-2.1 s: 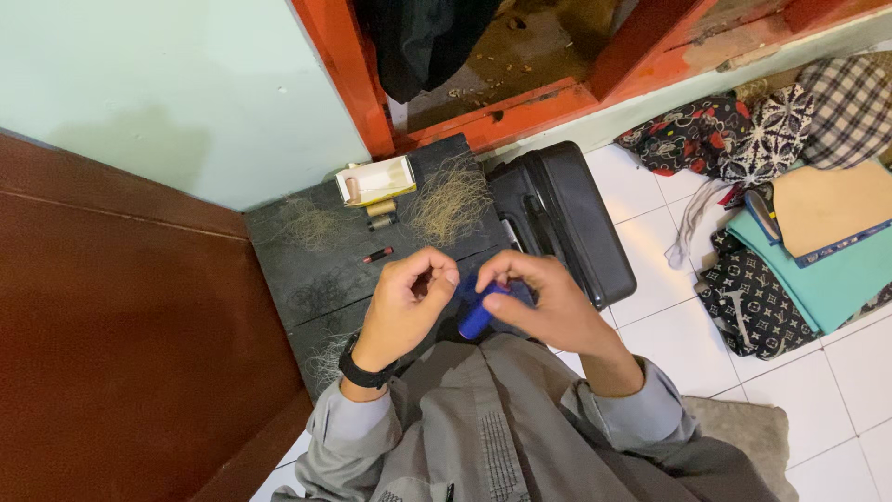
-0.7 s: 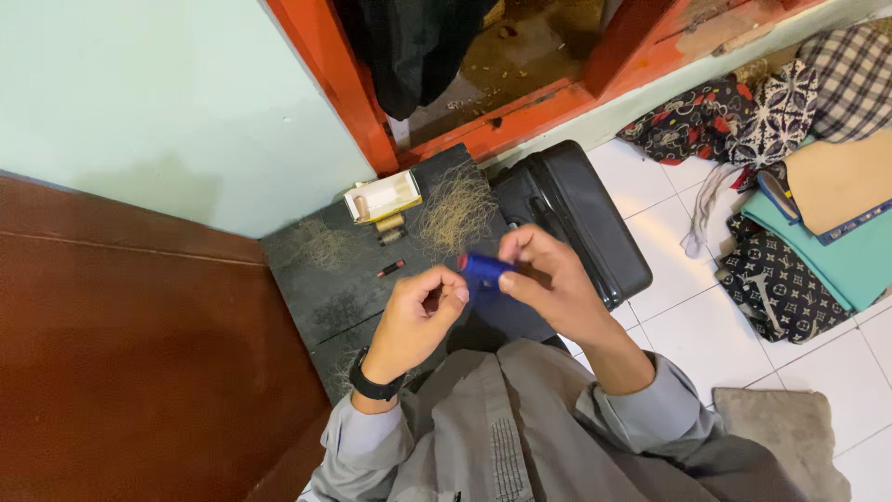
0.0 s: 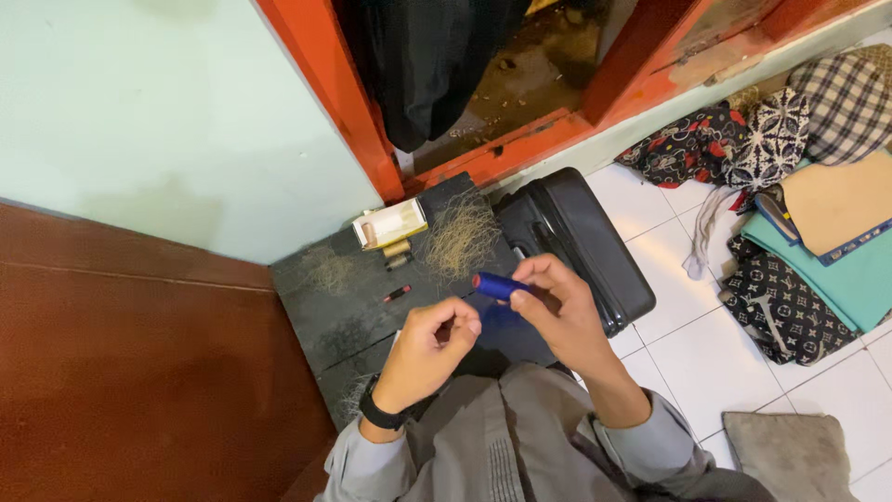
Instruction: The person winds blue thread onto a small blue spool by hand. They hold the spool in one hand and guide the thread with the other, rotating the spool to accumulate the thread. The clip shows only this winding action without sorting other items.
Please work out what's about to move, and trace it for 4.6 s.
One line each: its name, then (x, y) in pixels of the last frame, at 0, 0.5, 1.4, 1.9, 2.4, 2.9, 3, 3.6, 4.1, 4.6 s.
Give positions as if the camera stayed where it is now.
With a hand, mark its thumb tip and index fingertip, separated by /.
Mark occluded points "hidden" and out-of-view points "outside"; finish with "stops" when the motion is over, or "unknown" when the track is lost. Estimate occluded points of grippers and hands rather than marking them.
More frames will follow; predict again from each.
blue thread spool: (499, 287) (490, 345) (490, 335) (499, 298) (494, 323) (498, 322) (495, 335) (505, 298) (493, 340) (492, 301)
right hand: (513, 295)/(516, 279) (497, 322)/(492, 325) (499, 333)/(494, 319) (510, 311)/(511, 292) (497, 333)/(498, 309) (507, 328)/(501, 311) (506, 334)/(498, 320) (510, 322)/(523, 307) (505, 341)/(496, 324) (502, 319)/(511, 302)

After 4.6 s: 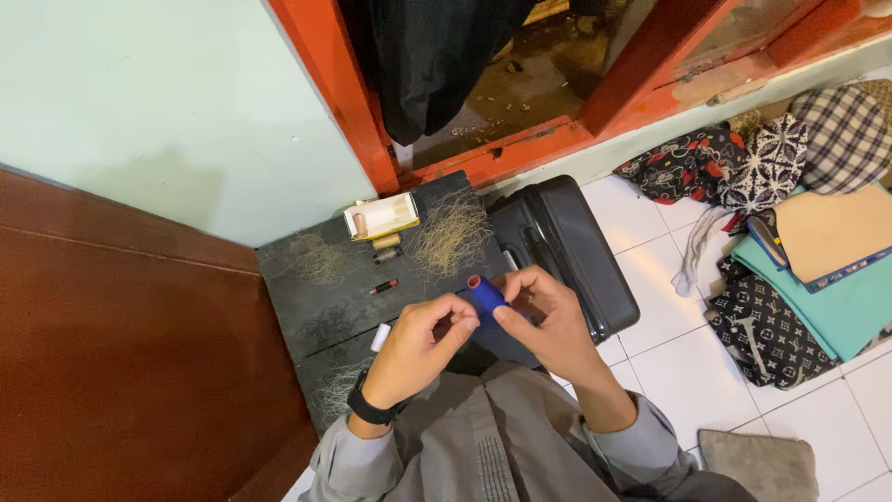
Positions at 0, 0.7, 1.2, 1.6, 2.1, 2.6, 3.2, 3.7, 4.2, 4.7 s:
blue thread spool: (488, 296) (493, 294) (484, 330) (505, 289) (487, 303) (497, 339) (506, 289) (487, 318) (493, 332) (492, 292)
right hand: (497, 314)/(507, 298) (496, 307)/(509, 283) (488, 342)/(489, 319) (511, 308)/(522, 289) (491, 314)/(498, 291) (509, 326)/(499, 318) (513, 306)/(520, 284) (487, 329)/(491, 308) (508, 327)/(498, 316) (496, 306)/(506, 284)

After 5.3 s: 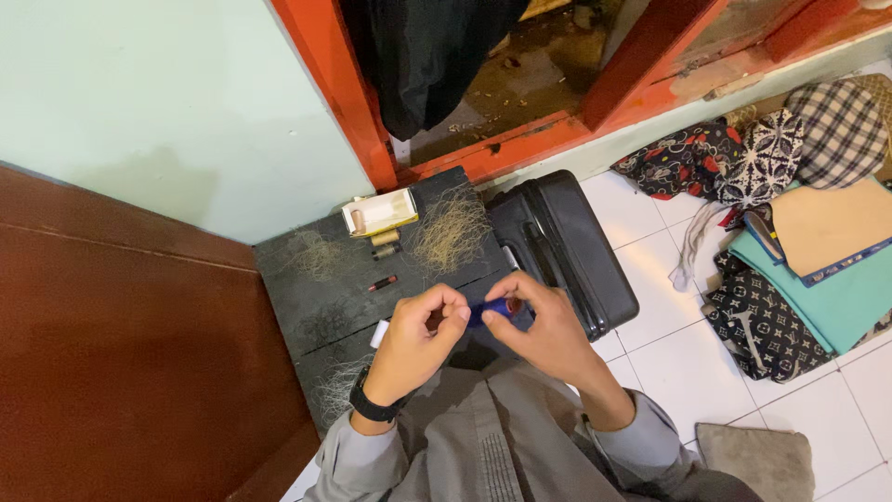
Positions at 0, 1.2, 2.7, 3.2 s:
right hand: (488, 320)/(494, 300) (507, 311)/(509, 290) (489, 310)/(499, 287) (504, 322)/(499, 309)

